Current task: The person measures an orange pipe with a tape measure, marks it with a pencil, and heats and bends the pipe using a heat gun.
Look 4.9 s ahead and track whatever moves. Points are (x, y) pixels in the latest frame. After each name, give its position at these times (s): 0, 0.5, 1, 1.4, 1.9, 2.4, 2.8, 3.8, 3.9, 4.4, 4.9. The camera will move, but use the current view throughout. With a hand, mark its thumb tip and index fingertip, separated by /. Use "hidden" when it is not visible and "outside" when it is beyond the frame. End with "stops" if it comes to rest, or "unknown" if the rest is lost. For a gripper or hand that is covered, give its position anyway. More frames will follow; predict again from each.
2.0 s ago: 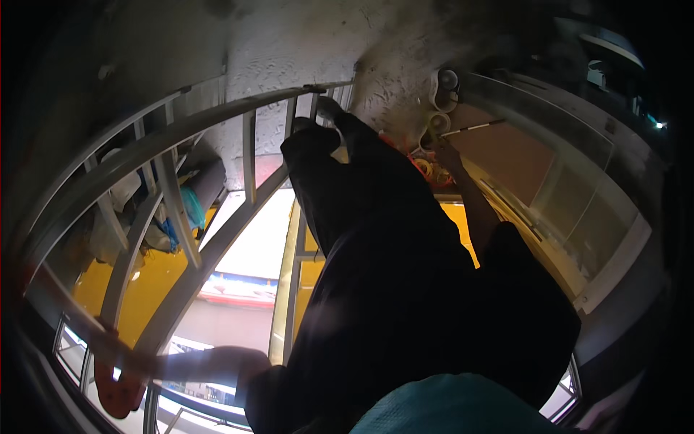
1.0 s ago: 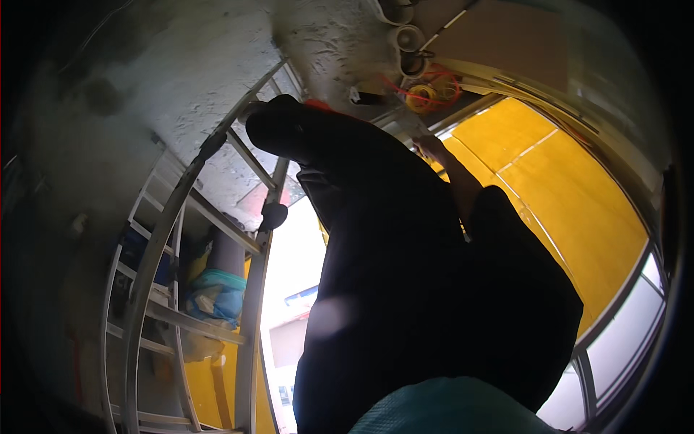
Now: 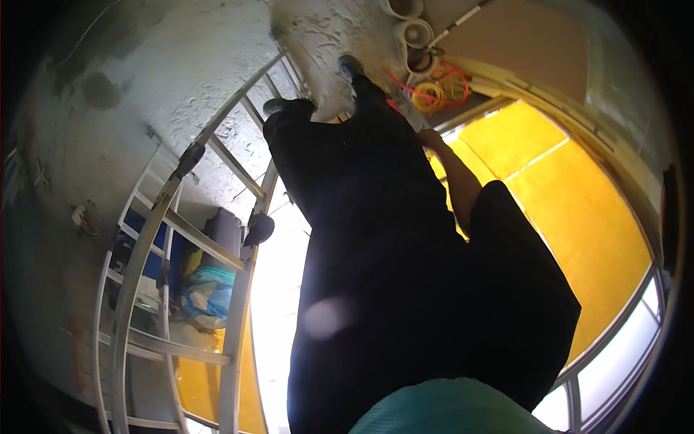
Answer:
yellow tape measure: (431, 107) (439, 57) (443, 22) outside outside hidden hidden hidden hidden hidden hidden
left hand: (253, 218)/(243, 212) (263, 168)/(255, 168) (337, 79)/(334, 83) (338, 57)/(336, 60) (227, 0)/(224, 5) outside outside unknown
right hand: (410, 137)/(414, 135) (423, 15)/(423, 17) (434, 12)/(435, 17) outside outside unknown

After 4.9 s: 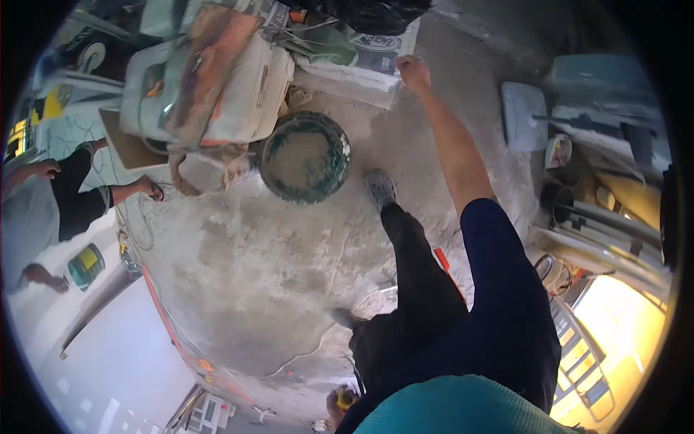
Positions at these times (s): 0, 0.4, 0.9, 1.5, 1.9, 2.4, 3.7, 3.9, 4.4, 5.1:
yellow tape measure: (345, 398) (356, 404) (372, 413) (403, 407) outside outside (211, 433) (224, 433) (214, 423) outside
yellow-orange pencil: hidden hidden (375, 170) outside outside outside (187, 427) (180, 419) hidden hidden
left hand: (331, 391)/(342, 386) (353, 408)/(365, 404) (353, 406)/(364, 395) (386, 408)/(389, 401) outside outside (205, 433)/(207, 430) (217, 431)/(221, 429) (205, 420)/(209, 418) (209, 430)/(212, 430)
right hand: (395, 60)/(394, 58) (386, 41)/(391, 37) (390, 186)/(396, 183) outside/(310, 431) outside outside (181, 426)/(184, 424) (175, 418)/(178, 416) (171, 397)/(169, 393) (187, 420)/(189, 414)

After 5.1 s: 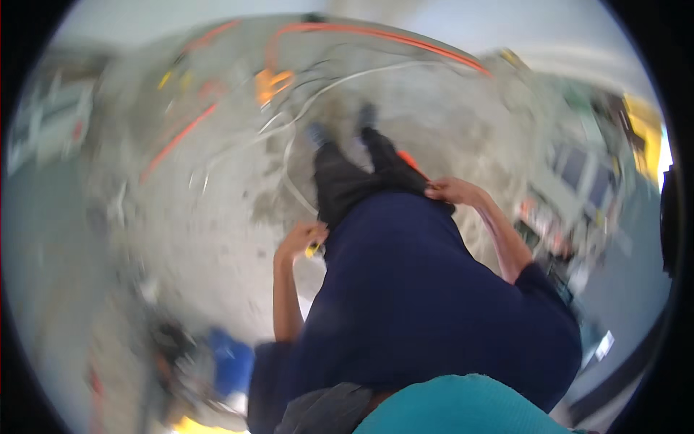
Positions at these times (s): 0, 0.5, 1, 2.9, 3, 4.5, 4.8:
yellow tape measure: (313, 250) hidden hidden (385, 68) (383, 67) (422, 101) (426, 96)
left hand: (326, 229)/(326, 235) (276, 122)/(275, 120) (343, 97)/(339, 96) (255, 101)/(260, 102) (257, 97)/(262, 98) (297, 35)/(298, 30) (301, 36)/(299, 33)
right hand: (426, 192)/(425, 188) (415, 183)/(416, 183) (432, 190)/(431, 189) (392, 75)/(388, 68) (391, 74)/(387, 67) (418, 99)/(419, 96) (421, 93)/(422, 90)

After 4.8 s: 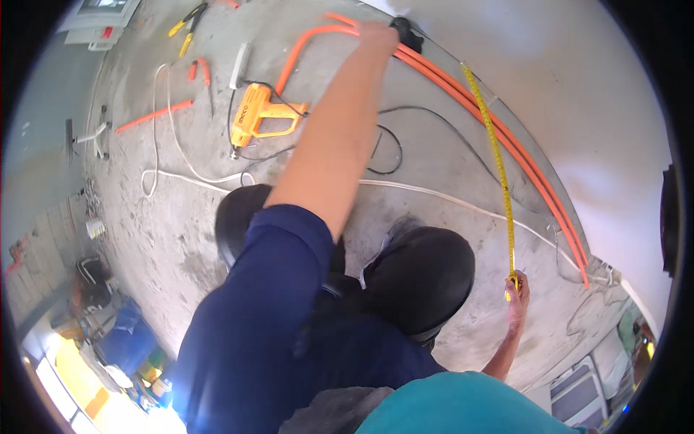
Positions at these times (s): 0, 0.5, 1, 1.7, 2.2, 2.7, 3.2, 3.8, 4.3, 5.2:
yellow tape measure: (512, 286) (542, 222) (561, 201) (521, 144) (582, 266) (575, 248) (579, 243) (577, 246) stops
left hand: (386, 37)/(387, 34) (479, 60)/(479, 57) (526, 101)/(520, 93) (451, 82)/(446, 76) (437, 67)/(424, 66) (436, 71)/(422, 66) (441, 75)/(425, 68) stops
right hand: (510, 277)/(514, 270) (539, 218)/(541, 210) (559, 197)/(559, 188) (525, 153)/(523, 145) (573, 260)/(576, 260) (569, 240)/(570, 243) (570, 238)/(572, 237) stops

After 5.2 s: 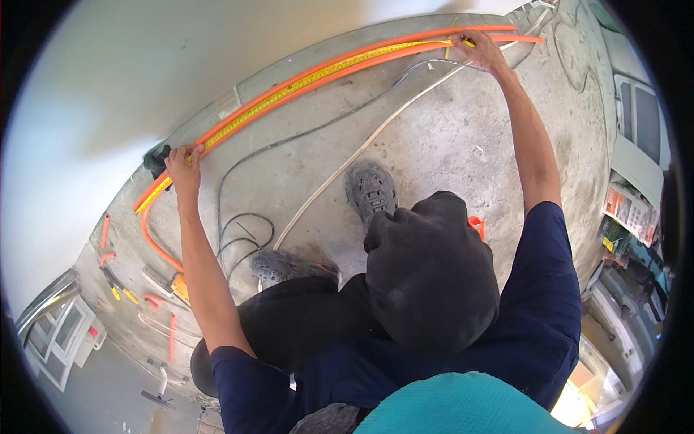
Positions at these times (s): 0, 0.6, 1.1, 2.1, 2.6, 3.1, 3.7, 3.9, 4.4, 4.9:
yellow tape measure: (467, 42) (467, 41) (472, 44) (459, 35) (459, 34) (459, 29) (483, 27) (481, 27) stops
left hand: (202, 143)/(194, 146) (203, 144)/(195, 145) (216, 138)/(199, 130) (206, 144)/(202, 133) (201, 154)/(196, 134) (202, 158)/(200, 132) (201, 160)/(198, 136) stops
right hand: (454, 38)/(458, 34) (455, 38)/(460, 34) (469, 34)/(466, 26) (464, 30)/(460, 25) (447, 34)/(451, 30) (450, 32)/(454, 30) (472, 31)/(475, 32) (471, 31)/(474, 32) (469, 30)/(473, 30) (463, 29)/(468, 28)

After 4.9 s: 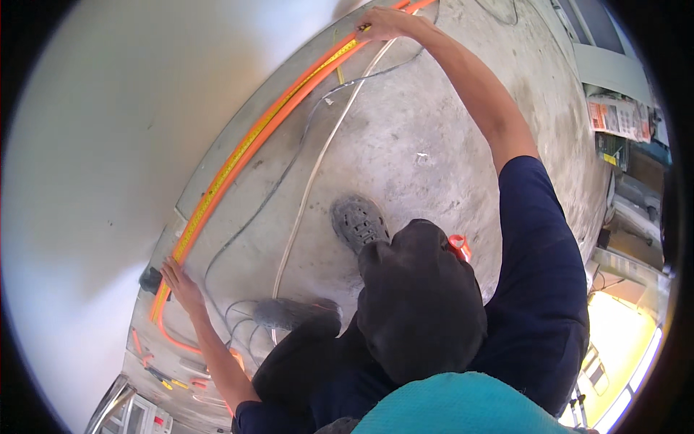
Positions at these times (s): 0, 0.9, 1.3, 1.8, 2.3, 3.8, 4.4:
yellow tape measure: (364, 27) (370, 33) (370, 35) (356, 81) (351, 117) (352, 122) (370, 159)
left hand: (182, 269)/(170, 254) (341, 66)/(334, 52) (342, 56)/(336, 54) (329, 80)/(327, 76) (326, 114)/(325, 108) (330, 119)/(328, 116) (349, 156)/(346, 152)
right hand: (355, 37)/(363, 31) (364, 40)/(367, 33) (361, 42)/(365, 36) (356, 33)/(348, 35) (356, 39)/(356, 35) (355, 41)/(350, 37) (367, 178)/(364, 140)

